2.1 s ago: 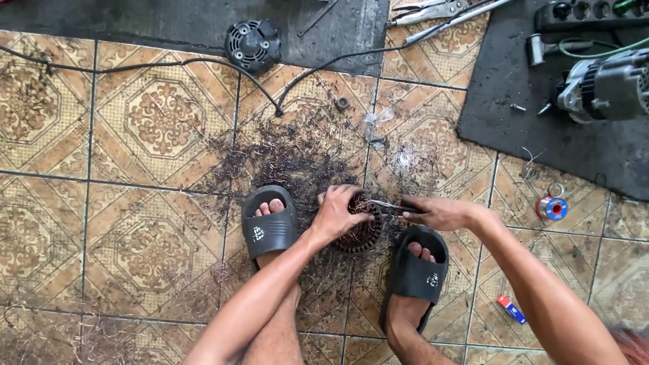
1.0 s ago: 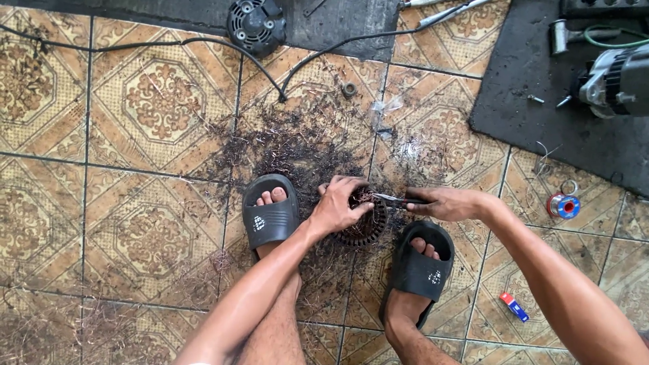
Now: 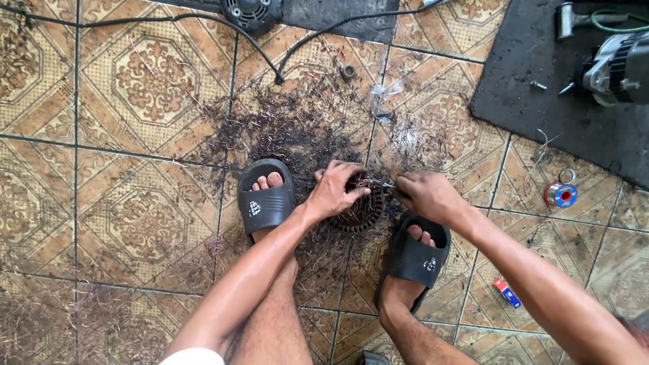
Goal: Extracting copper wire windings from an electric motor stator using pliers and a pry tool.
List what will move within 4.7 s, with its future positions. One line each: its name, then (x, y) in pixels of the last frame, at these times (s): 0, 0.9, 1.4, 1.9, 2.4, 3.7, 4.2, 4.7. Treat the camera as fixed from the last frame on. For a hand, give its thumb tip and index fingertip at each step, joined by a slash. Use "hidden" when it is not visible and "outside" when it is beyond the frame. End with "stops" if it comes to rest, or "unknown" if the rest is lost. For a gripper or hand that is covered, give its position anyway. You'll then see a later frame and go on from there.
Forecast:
right hand: (395, 198)/(405, 193) (388, 194)/(401, 211) (389, 208)/(402, 210) (397, 200)/(400, 198) (383, 193)/(387, 199) (381, 213)/(396, 204) (384, 203)/(387, 218) (383, 217)/(395, 211)

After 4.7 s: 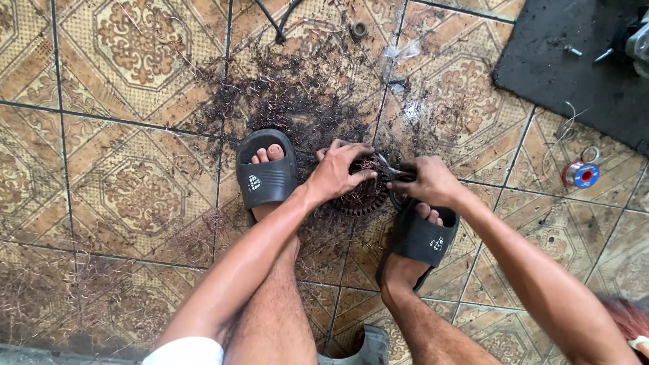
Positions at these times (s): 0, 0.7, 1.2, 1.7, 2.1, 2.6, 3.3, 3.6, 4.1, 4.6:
right hand: (390, 195)/(403, 189) (391, 184)/(400, 183) (395, 192)/(401, 194) (377, 195)/(397, 190) (386, 191)/(397, 182) (410, 183)/(403, 176) (371, 185)/(396, 186) (375, 192)/(400, 183) (395, 191)/(402, 176) (377, 186)/(401, 188)

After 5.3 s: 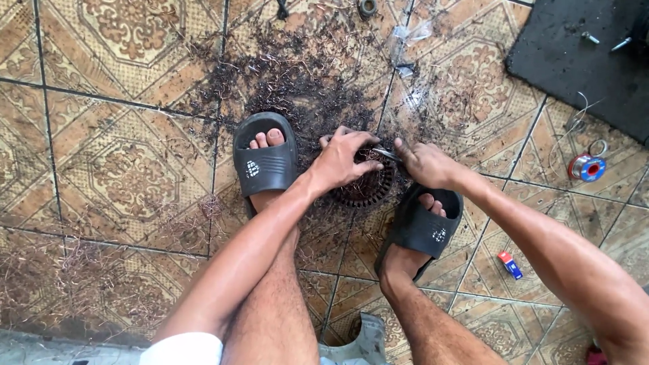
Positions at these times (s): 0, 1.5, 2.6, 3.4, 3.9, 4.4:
black-handled cutting pliers: (392, 157) (397, 161) (398, 163) (402, 208) (481, 188) (428, 180)
left hand: (382, 163)/(377, 142) (375, 152)/(376, 151) (391, 188)/(373, 137) (377, 188)/(380, 148) (379, 173)/(375, 151) (373, 169)/(378, 146)
right hand: (395, 145)/(413, 179) (381, 179)/(412, 159) (395, 166)/(400, 187) (397, 212)/(402, 223) (474, 202)/(459, 190) (423, 199)/(416, 184)

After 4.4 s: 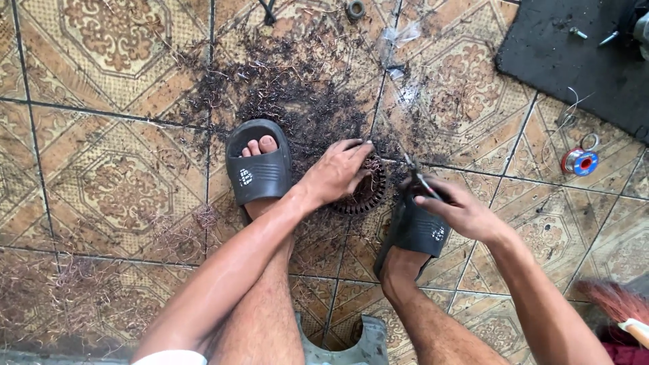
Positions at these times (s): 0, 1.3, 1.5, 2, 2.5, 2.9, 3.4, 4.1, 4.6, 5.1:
round slotted metal stator: (357, 185) (368, 189) (356, 160) (337, 122) (377, 155) (393, 159) (406, 158) (400, 168) (398, 168) (415, 168)
black-handled cutting pliers: (423, 182) (409, 184) (407, 184) (407, 173) (410, 162) (429, 162) (444, 158) (439, 163) (427, 164) (462, 153)
tangled copper wire bundle: hidden (369, 178) hidden hidden hidden (377, 164) (344, 155) (366, 151) (378, 151) (357, 152)
left hand: (367, 173)/(372, 150) (368, 154)/(336, 157) (372, 136)/(339, 124) (361, 99)/(337, 125) (379, 150)/(384, 143) (370, 202)/(389, 155) (332, 157)/(328, 142) (342, 167)/(357, 164) (402, 161)/(370, 134) (326, 168)/(337, 153)
right hand: (418, 202)/(411, 187) (402, 187)/(402, 173) (400, 191)/(398, 186) (396, 181)/(395, 193) (380, 174)/(392, 161) (386, 174)/(404, 172) (402, 170)/(422, 170) (398, 174)/(415, 180) (391, 178)/(411, 175) (418, 164)/(433, 170)

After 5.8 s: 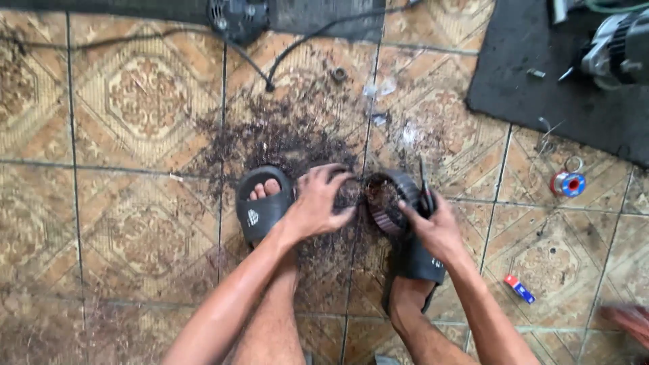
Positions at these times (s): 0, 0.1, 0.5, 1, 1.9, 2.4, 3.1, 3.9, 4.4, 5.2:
round slotted metal stator: (392, 203) (391, 202) (395, 204) (392, 201) (387, 187) (386, 184) (387, 185) (388, 169) stops
black-handled cutting pliers: (426, 190) (427, 190) (436, 191) (434, 195) (425, 180) (420, 180) (429, 188) (366, 196) (367, 198) (360, 185)
tangled copper wire bundle: (370, 190) (374, 190) (366, 196) (363, 192) (357, 183) (356, 183) (353, 183) stops
left hand: (353, 212)/(350, 177) (381, 205)/(366, 180) (359, 198)/(349, 205) (359, 199)/(355, 209) (352, 186)/(354, 179) (351, 187)/(351, 181) (348, 187)/(349, 182) (349, 185)/(345, 182) (350, 186)/(347, 182) (350, 186)/(351, 185)
right hand: (393, 206)/(407, 202) (397, 204)/(409, 201) (406, 204)/(420, 208) (402, 210)/(421, 204) (403, 204)/(418, 192) (399, 199)/(418, 193) (417, 189)/(419, 196) (362, 199)/(367, 203) (369, 205)/(376, 204) (361, 185)/(353, 197)

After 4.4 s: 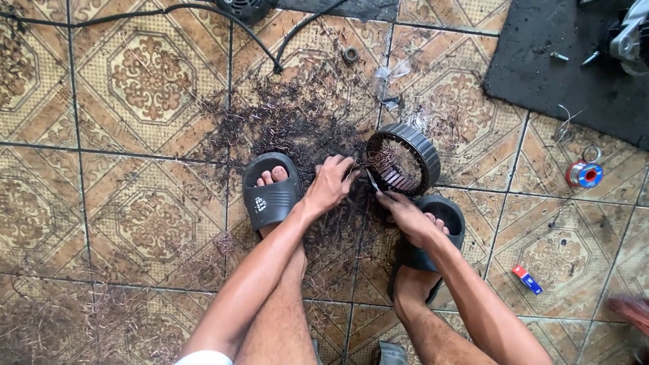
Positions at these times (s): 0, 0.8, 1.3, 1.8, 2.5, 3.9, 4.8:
round slotted metal stator: (403, 159) (403, 159) (403, 159) (403, 159) (403, 159) (399, 170) (376, 163)
black-handled cutting pliers: (375, 186) (369, 173) (367, 176) (369, 186) (385, 200) (438, 161) (426, 153)
tangled copper wire bundle: (358, 170) (358, 170) (358, 172) (358, 173) (361, 188) (366, 174) (375, 168)
left hand: (358, 173)/(355, 169) (358, 173)/(358, 172) (356, 175)/(357, 173) (358, 176)/(357, 175) (346, 219)/(360, 195) (353, 171)/(351, 170) (370, 171)/(367, 169)
right hand: (377, 193)/(383, 192) (370, 172)/(361, 185) (373, 176)/(367, 205) (364, 184)/(361, 202) (382, 208)/(382, 221) (391, 177)/(422, 164) (380, 171)/(406, 162)

